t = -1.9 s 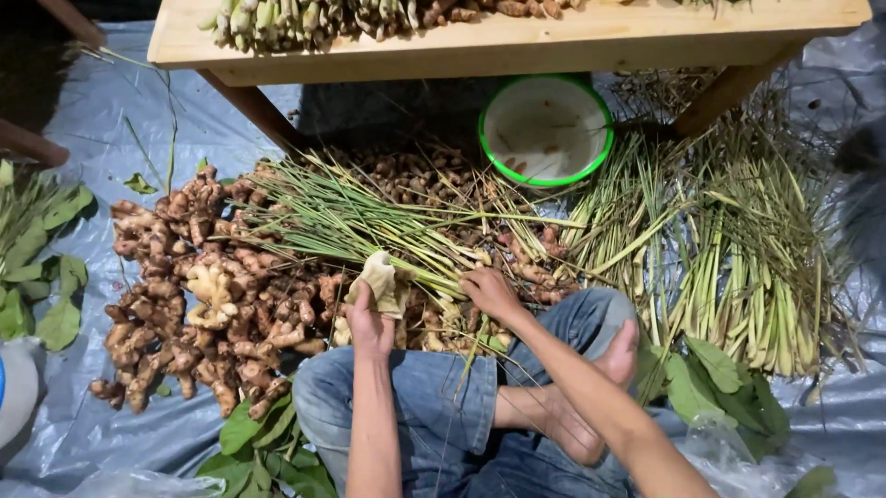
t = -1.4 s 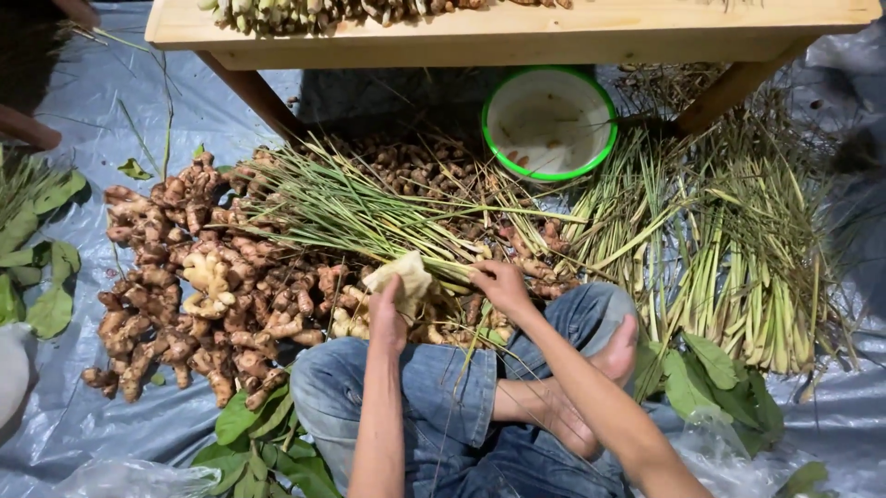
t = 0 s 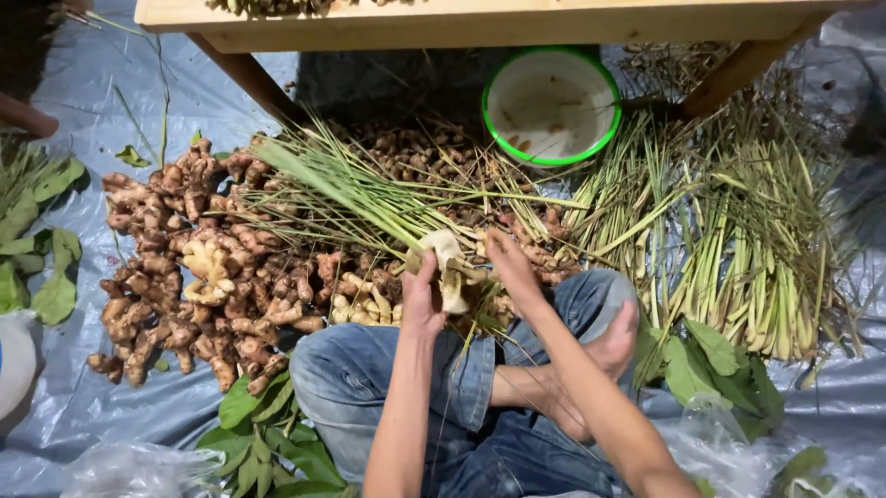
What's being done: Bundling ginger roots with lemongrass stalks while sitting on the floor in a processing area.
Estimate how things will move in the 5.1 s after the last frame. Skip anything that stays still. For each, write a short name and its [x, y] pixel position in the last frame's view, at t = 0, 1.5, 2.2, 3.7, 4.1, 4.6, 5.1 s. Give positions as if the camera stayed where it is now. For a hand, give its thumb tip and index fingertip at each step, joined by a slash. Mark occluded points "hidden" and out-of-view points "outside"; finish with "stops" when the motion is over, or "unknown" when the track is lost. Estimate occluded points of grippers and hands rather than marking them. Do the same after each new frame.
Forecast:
cream wiping cloth: [443, 266] [448, 272] [452, 257] [329, 232] [307, 257] [368, 261] [389, 258]
lemongrass stalk: [374, 210] [391, 214] [401, 217] [468, 273] [607, 126] outside outside
left hand: [434, 251]/[431, 248] [439, 250]/[432, 249] [435, 245]/[441, 249] [273, 208]/[297, 231] [249, 245]/[275, 259] [334, 243]/[359, 232] [368, 255]/[385, 249]
right hand: [485, 244]/[485, 234] [473, 274]/[464, 265] [462, 285]/[469, 279] [600, 296]/[595, 297] [733, 242]/[717, 234] [649, 22]/[631, 36] outside

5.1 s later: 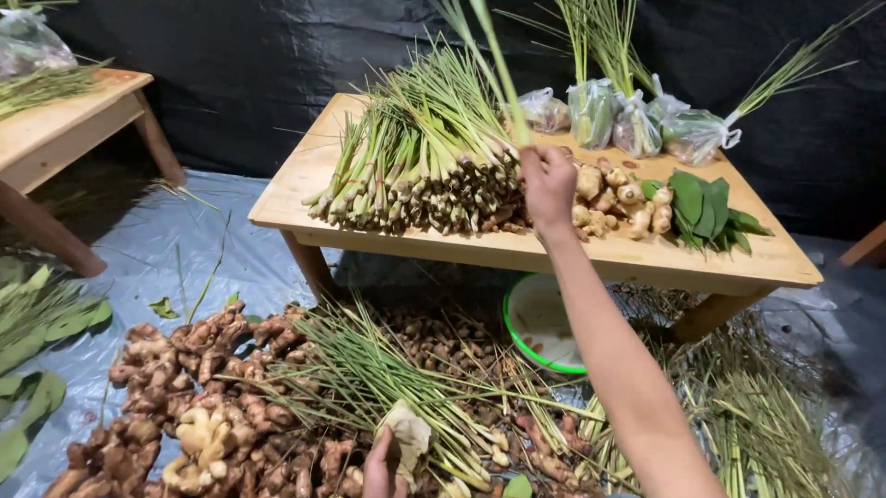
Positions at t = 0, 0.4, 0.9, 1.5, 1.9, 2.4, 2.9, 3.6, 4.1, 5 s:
cream wiping cloth: [406, 436] [402, 435] [409, 440] [456, 476] [460, 473] [449, 472] [432, 467] [453, 427] [467, 447] [458, 453]
lemongrass stalk: [500, 66] [459, 114] [472, 113] hidden hidden hidden hidden hidden hidden hidden
lemongrass stalk: hidden hidden hidden hidden hidden hidden hidden [408, 415] [418, 408] [411, 388]
left hand: [385, 431]/[402, 426] [383, 430]/[399, 412] [390, 434]/[409, 422] [439, 470]/[460, 460] [444, 470]/[461, 461] [431, 467]/[446, 461] [415, 461]/[427, 451] [442, 438]/[439, 436] [451, 437]/[450, 435] [436, 434]/[445, 437]
right hand: [521, 154]/[517, 157] [482, 156]/[497, 186] [513, 296]/[510, 310] [526, 465]/[522, 465] [517, 492]/[505, 451] [497, 485]/[500, 468] [507, 474]/[503, 463] [487, 473]/[487, 469] [484, 475]/[482, 480] [483, 443]/[474, 433]

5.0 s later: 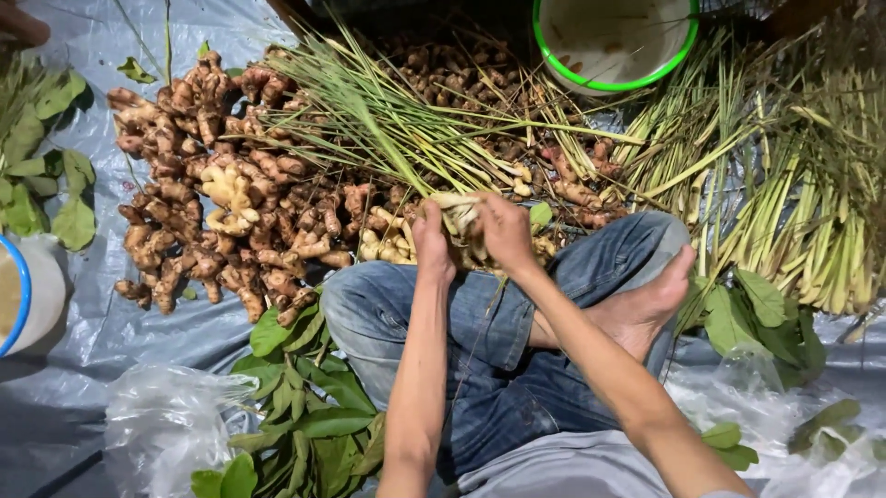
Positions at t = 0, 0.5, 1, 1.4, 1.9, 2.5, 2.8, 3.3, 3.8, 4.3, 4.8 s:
cream wiping cloth: [457, 219] [449, 197] [411, 212] [361, 209] [315, 228] [432, 208] [417, 202] [390, 192] [397, 200] [421, 206] [462, 191]
lemongrass stalk: [392, 154] [400, 166] [367, 193] [410, 226] [538, 115] outside outside hidden hidden hidden hidden
lemongrass stalk: hidden hidden hidden hidden hidden hidden hidden hidden hidden [408, 158] [390, 162]
left hand: [429, 202]/[443, 204] [430, 204]/[436, 208] [367, 196]/[385, 196] [302, 199]/[327, 191] [257, 225]/[282, 206] [393, 201]/[424, 187] [380, 199]/[407, 184] [366, 195]/[379, 181] [370, 196]/[379, 190] [410, 198]/[412, 203] [446, 188]/[447, 196]
right hand: [478, 207]/[467, 196] [451, 236]/[457, 227] [476, 255]/[469, 244] [517, 250]/[511, 240] [651, 167]/[647, 154] outside outside [489, 88]/[483, 81] [475, 200]/[472, 192] [470, 193]/[469, 185] [463, 215]/[463, 210]

